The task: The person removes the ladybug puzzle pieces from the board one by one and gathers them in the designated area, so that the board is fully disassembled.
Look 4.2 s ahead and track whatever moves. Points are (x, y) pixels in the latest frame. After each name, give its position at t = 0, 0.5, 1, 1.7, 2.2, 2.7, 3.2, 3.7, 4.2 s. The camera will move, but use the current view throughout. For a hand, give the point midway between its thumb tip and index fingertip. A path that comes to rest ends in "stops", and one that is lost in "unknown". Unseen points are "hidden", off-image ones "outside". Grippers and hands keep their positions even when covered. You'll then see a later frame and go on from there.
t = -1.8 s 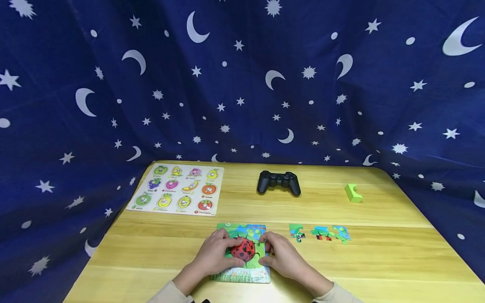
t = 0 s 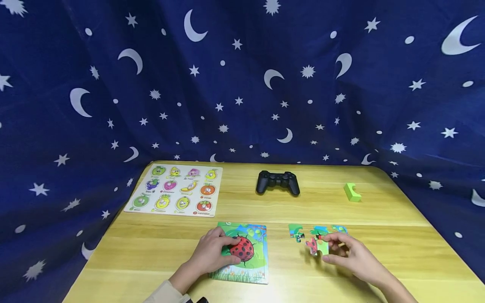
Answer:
red and light green puzzle piece: (318, 247) (355, 250) (356, 254) (351, 253) stops
right hand: (331, 251) (371, 255) (373, 259) (365, 256) (366, 256) (365, 255) (366, 255) (353, 250) (264, 251)

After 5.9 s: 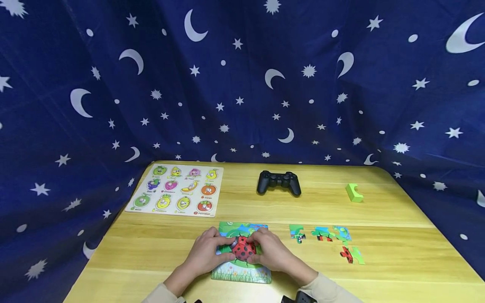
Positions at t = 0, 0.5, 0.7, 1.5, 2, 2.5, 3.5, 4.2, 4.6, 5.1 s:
red black-spotted puzzle piece: (243, 249) (243, 249) (244, 248) (243, 248) (243, 249) (267, 236) (345, 245) (341, 248) (343, 251) (333, 257)
right hand: (252, 257) (252, 256) (252, 256) (251, 254) (251, 254) (277, 243) (357, 253) (352, 254) (354, 257) (344, 262)

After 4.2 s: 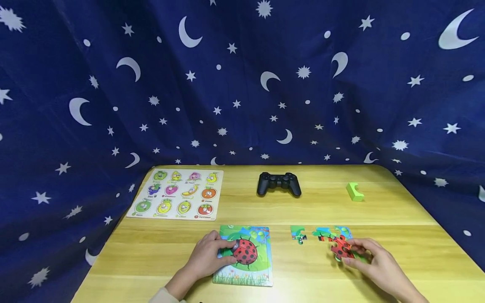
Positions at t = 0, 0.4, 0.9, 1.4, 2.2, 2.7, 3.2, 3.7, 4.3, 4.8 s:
red black-spotted puzzle piece: (341, 248) (343, 251) (333, 257) stops
right hand: (352, 254) (354, 257) (344, 262) (343, 258) (343, 258) (291, 260) (240, 259) stops

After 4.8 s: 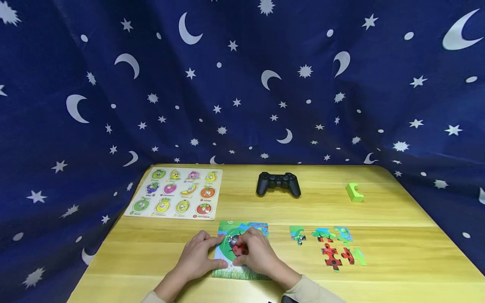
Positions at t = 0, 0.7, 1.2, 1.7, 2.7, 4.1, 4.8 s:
ladybug head puzzle piece: (228, 247) (228, 246) (231, 245) (231, 245) (314, 242) (304, 255) (305, 256)
right hand: (240, 261) (239, 261) (236, 254) (235, 253) (320, 247) (311, 261) (312, 262)

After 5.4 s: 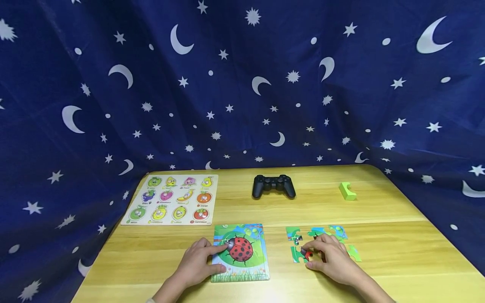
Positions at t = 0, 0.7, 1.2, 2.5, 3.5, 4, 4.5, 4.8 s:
light green and white corner puzzle piece: (258, 268) (258, 268) (258, 268) (256, 268) (256, 266) (314, 259) (369, 248) (367, 249)
left hand: (233, 263) (233, 262) (232, 262) (238, 265) (243, 271) stops
right hand: (309, 261) (310, 260) (310, 260) (257, 267) (257, 268) (320, 263) (389, 271) (379, 254)

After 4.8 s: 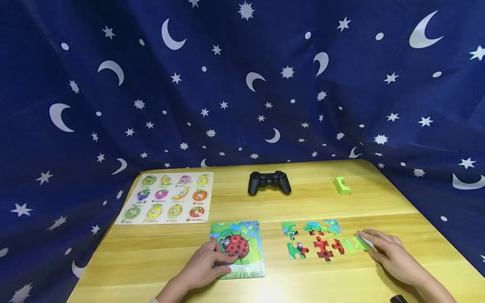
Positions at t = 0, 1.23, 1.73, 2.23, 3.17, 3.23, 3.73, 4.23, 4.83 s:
light green and white corner puzzle piece: (361, 242) (365, 279) (363, 281) (358, 275) stops
left hand: (239, 268) (239, 269) (239, 268) (239, 268) (239, 269) (239, 269) (240, 269) (233, 261) (229, 262)
right hand: (374, 247) (373, 278) (371, 287) (369, 283) (363, 274) (354, 269) (248, 265) (243, 267) (243, 263)

